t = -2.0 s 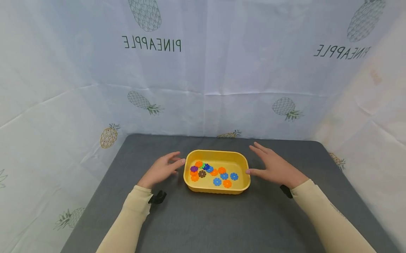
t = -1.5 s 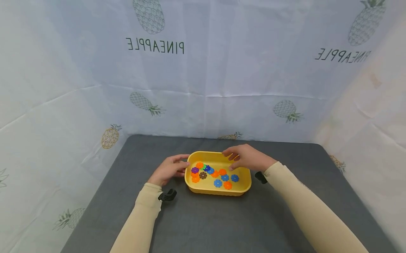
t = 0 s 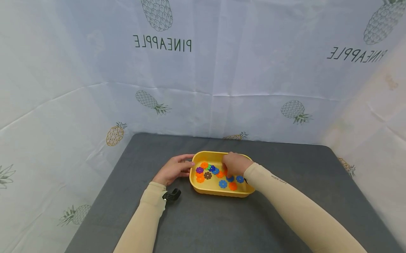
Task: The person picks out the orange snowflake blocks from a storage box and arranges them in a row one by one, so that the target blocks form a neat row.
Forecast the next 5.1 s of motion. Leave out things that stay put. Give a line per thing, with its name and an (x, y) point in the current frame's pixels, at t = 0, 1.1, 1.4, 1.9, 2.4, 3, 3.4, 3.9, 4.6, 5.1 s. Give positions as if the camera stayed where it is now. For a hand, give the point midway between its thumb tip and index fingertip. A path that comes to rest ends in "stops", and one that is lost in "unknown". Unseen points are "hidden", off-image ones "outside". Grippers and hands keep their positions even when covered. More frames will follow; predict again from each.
orange snowflake block: (226, 173) (226, 173) (230, 168) (253, 160) (270, 167) (269, 174) stops
right hand: (226, 177) (228, 179) (230, 172) (251, 162) (270, 169) (268, 176) (268, 176) (267, 176) (267, 176) (261, 169)

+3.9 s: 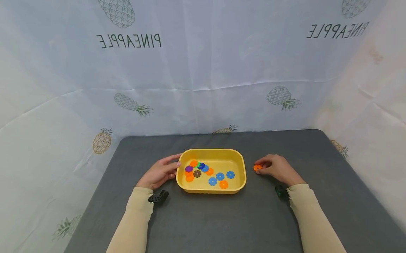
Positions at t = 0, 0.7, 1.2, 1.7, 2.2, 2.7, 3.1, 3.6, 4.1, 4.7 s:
orange snowflake block: (223, 184) (223, 184) (223, 184) (223, 184) (218, 185) (218, 184) (217, 180) (216, 180) (216, 171) (228, 156)
right hand: (257, 169) (257, 169) (249, 163) (216, 181) (217, 189) (217, 187) (216, 183) (215, 183) (214, 177) (227, 158)

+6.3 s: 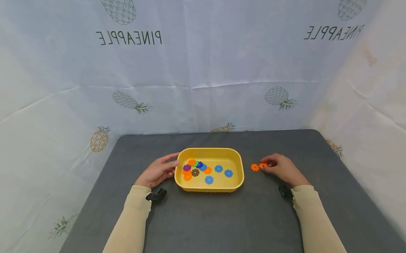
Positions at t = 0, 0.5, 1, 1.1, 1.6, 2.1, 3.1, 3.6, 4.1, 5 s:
orange snowflake block: (208, 170) (208, 170) (208, 170) (208, 170) (208, 169) (207, 169) (212, 158) (230, 153) (258, 156) (272, 164)
right hand: (262, 167) (262, 167) (233, 157) (222, 158) (206, 174) (205, 173) (209, 161) (228, 156) (257, 157) (272, 165)

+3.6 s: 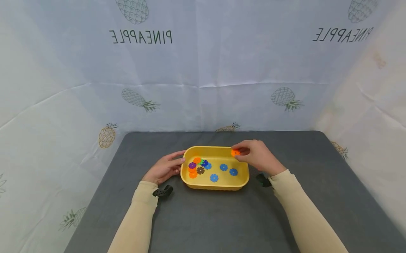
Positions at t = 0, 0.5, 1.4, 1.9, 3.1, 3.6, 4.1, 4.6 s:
orange snowflake block: (235, 153) (263, 156) (277, 164) (277, 165) stops
right hand: (234, 155) (262, 157) (277, 165) (277, 167) (276, 165) (221, 153) (193, 164) (193, 168)

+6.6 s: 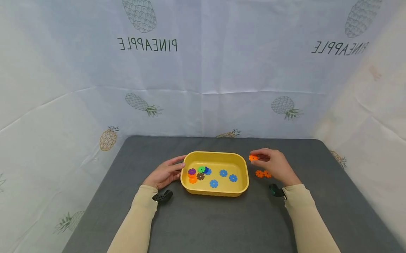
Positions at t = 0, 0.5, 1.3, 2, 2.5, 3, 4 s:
orange snowflake block: (253, 157) (277, 164) (284, 170) stops
right hand: (252, 159) (277, 165) (284, 172) (284, 173) (285, 171) (239, 158) (188, 178)

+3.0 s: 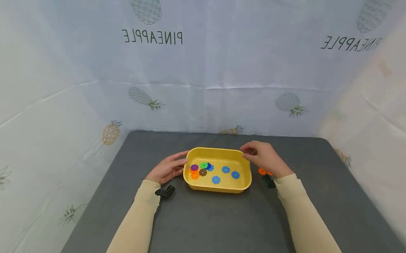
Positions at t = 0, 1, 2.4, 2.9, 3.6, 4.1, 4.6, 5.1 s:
orange snowflake block: (194, 171) (193, 171) (199, 169) (210, 161) (254, 156) (282, 163) (293, 166) (295, 168)
right hand: (243, 155) (191, 174) (197, 172) (208, 165) (254, 159) (284, 165) (295, 168) (297, 169)

